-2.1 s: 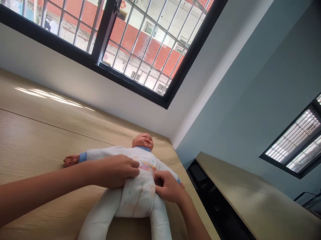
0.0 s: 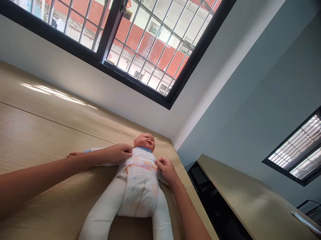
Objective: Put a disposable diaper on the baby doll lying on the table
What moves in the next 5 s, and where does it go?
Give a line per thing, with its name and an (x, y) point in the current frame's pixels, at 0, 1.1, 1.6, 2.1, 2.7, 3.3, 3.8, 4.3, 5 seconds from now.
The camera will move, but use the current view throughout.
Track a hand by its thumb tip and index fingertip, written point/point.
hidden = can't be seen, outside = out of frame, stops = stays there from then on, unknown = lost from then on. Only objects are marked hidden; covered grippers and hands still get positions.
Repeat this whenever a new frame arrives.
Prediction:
left hand: (132, 156)/(127, 156) (130, 155)/(125, 156) (134, 166)/(136, 164) (137, 162)/(136, 163) (140, 164)/(134, 167) (140, 161)/(134, 167) (140, 161)/(136, 166) (140, 161)/(135, 167) (115, 159)/(114, 158)
right hand: (155, 160)/(158, 166) (158, 166)/(160, 171) (153, 171)/(153, 173) (152, 171)/(152, 169) stops

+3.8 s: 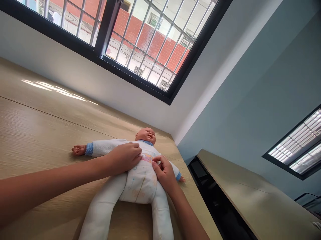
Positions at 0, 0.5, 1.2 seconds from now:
left hand: (141, 154)/(137, 159) (141, 154)/(136, 159) (117, 152)/(116, 151)

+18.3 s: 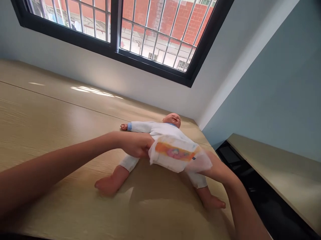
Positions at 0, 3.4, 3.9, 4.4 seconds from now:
white printed disposable diaper: (176, 155) (161, 155) stops
right hand: (189, 167)/(183, 153) (187, 152)/(189, 156) unknown

